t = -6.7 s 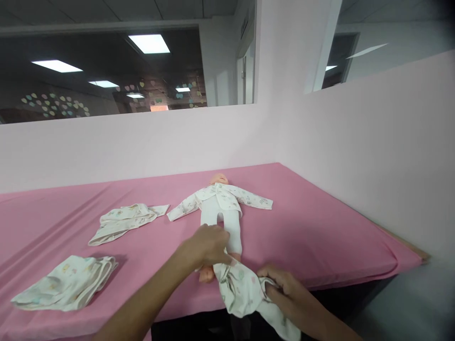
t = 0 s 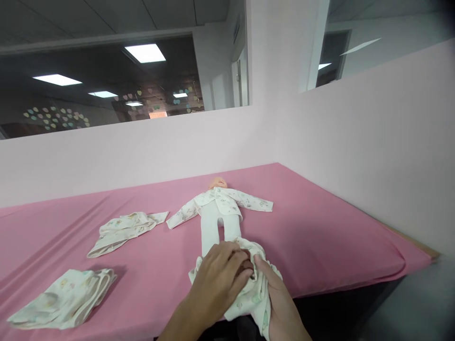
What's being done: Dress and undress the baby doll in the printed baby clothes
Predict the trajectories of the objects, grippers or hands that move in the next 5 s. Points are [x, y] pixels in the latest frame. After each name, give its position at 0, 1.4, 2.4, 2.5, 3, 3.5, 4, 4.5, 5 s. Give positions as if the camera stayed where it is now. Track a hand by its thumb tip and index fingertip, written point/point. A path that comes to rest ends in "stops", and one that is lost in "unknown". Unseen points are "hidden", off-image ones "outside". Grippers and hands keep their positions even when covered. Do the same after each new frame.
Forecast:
printed baby pants: [249, 284] hidden [248, 288] [245, 286] [229, 272] [229, 269] [249, 263] [245, 264] [237, 257]
left hand: [243, 264]/[248, 263] [243, 265]/[251, 258] [232, 261]/[252, 240] [234, 253]/[248, 247] [250, 296]/[256, 267] [244, 280]/[250, 263] [241, 264]/[248, 271] [238, 264]/[247, 262] [229, 254]/[234, 243]

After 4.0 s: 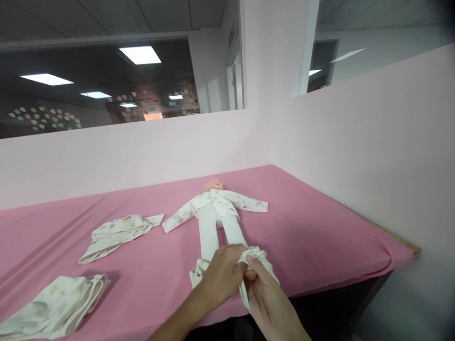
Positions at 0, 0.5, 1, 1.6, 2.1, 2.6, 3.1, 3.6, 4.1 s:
printed baby pants: [245, 262] [242, 263] [234, 257] [225, 267] [224, 263] [224, 261] [222, 265] stops
left hand: [238, 264]/[245, 270] [235, 264]/[243, 262] [226, 254]/[230, 244] [205, 265]/[194, 280] [199, 240]/[193, 248] [196, 248]/[188, 254] [194, 250]/[198, 249] [192, 262]/[197, 252] [185, 240]/[185, 255]
right hand: [248, 256]/[252, 265] [252, 252]/[258, 264] [255, 281]/[250, 272] [238, 232]/[236, 238] [259, 259]/[242, 258] [241, 222]/[241, 225] [241, 246]/[239, 242] [239, 249]/[241, 249] [241, 243]/[241, 243]

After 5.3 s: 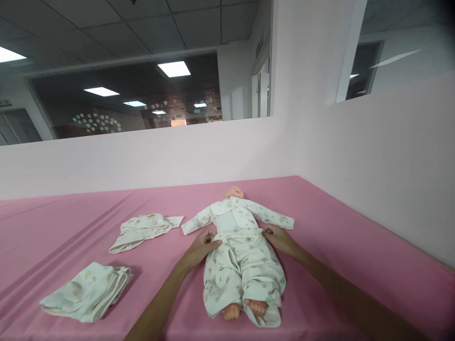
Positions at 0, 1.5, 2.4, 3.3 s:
printed baby pants: [243, 271] [240, 272] [247, 266] [247, 262]
left hand: [220, 241]/[216, 241] [215, 209]/[219, 216] [219, 203]/[225, 205] [216, 203]/[232, 202]

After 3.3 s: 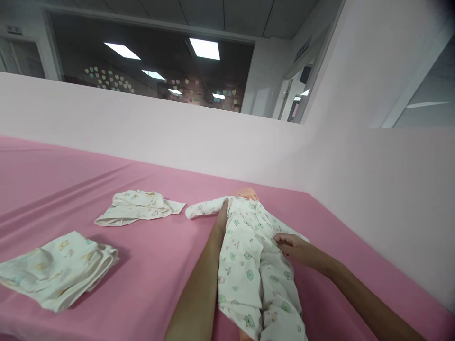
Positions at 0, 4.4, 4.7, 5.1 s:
printed baby pants: [256, 277] hidden [276, 287] [276, 287]
right hand: [278, 248]/[278, 254] [281, 223]/[279, 226] [276, 235]/[273, 232] [288, 244]/[292, 252]

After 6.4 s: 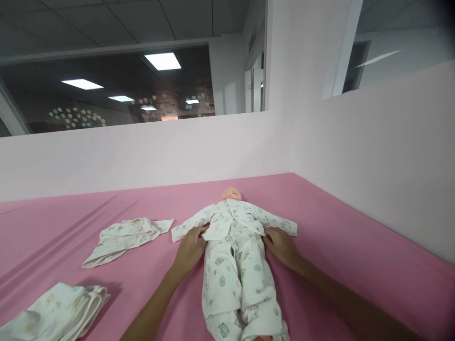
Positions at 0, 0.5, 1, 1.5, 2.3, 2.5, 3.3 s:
left hand: [205, 237]/[210, 234] [198, 240]/[200, 243] [204, 231]/[208, 229] [203, 241]/[203, 246] [225, 236]/[232, 237] [228, 243]/[231, 251] [221, 175]/[227, 179]
right hand: [265, 236]/[268, 243] [268, 252]/[277, 258] [266, 251]/[274, 260] [266, 251]/[275, 260] [245, 231]/[245, 239] [241, 243]/[242, 253] [231, 200]/[231, 202]

